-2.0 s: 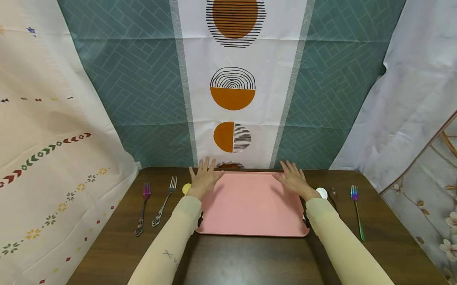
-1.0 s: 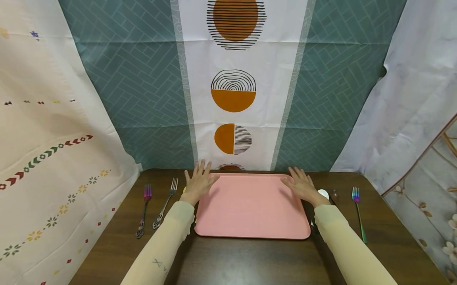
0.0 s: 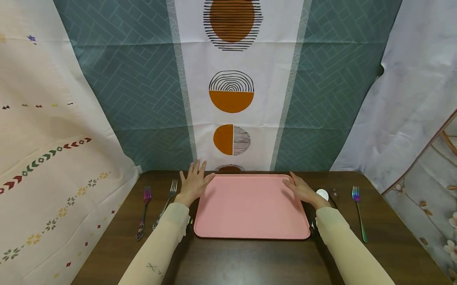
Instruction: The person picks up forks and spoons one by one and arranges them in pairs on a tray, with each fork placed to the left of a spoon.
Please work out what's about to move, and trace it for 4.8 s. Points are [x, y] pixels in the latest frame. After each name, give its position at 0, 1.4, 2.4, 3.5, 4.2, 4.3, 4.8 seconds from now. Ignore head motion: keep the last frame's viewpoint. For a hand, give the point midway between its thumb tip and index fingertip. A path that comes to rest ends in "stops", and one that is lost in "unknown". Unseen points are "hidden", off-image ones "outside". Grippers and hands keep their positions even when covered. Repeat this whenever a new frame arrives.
right hand: [286, 176] [293, 188] stops

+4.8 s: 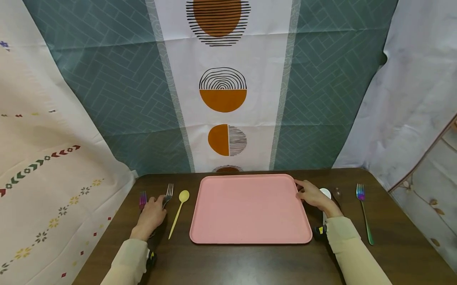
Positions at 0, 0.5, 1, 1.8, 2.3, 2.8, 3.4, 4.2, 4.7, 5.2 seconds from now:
ornate silver fork: [163, 207] [162, 207] [162, 206] [166, 201] [176, 196] [186, 194] [193, 197] [201, 198] [204, 201] [205, 202]
left hand: [162, 203] [160, 206] [162, 204] [166, 197] [176, 190] [185, 187] [192, 188] [202, 192] [205, 196] [205, 198]

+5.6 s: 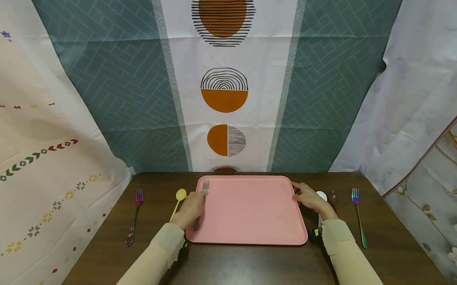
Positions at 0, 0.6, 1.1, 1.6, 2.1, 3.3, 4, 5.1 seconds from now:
left hand: [203, 201] [204, 198] [203, 202] [202, 202] [200, 203] [188, 194] [177, 195] [176, 204]

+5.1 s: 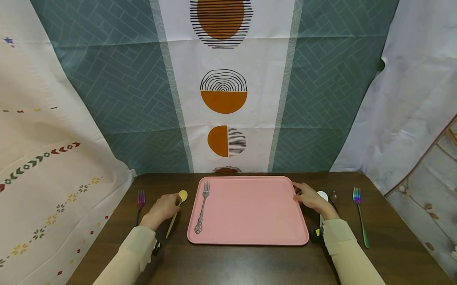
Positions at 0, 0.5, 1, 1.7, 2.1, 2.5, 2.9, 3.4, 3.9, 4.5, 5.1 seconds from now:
yellow spoon: [176, 213] [176, 214] [177, 214] [177, 214] [178, 215] [179, 210] [181, 209] [185, 208] [191, 207] [198, 206] [203, 208]
left hand: [177, 205] [177, 206] [178, 208] [179, 207] [179, 207] [180, 202] [182, 201] [185, 200] [190, 199] [197, 197] [202, 199]

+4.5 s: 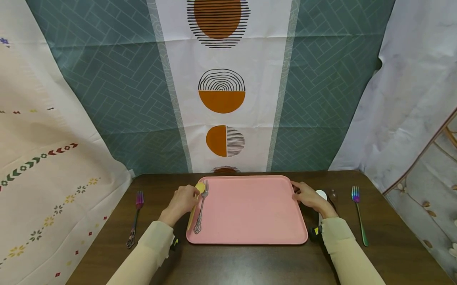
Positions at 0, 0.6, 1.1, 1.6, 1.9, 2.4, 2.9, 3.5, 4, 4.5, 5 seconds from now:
yellow spoon: [195, 206] [200, 208] [204, 208] [208, 207] [210, 208] stops
left hand: [196, 197] [201, 199] [206, 199] [209, 198] [210, 199] [211, 202] stops

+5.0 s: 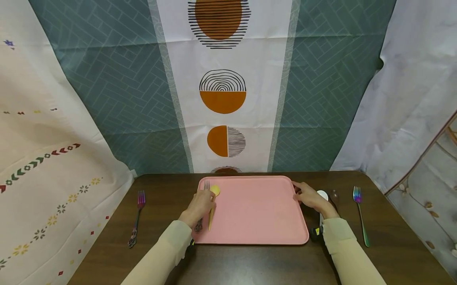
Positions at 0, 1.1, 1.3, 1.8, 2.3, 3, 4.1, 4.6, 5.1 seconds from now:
left hand: [213, 204] [209, 188] [209, 187] [206, 186] [195, 183] [185, 181] [158, 183] [149, 188] [146, 195]

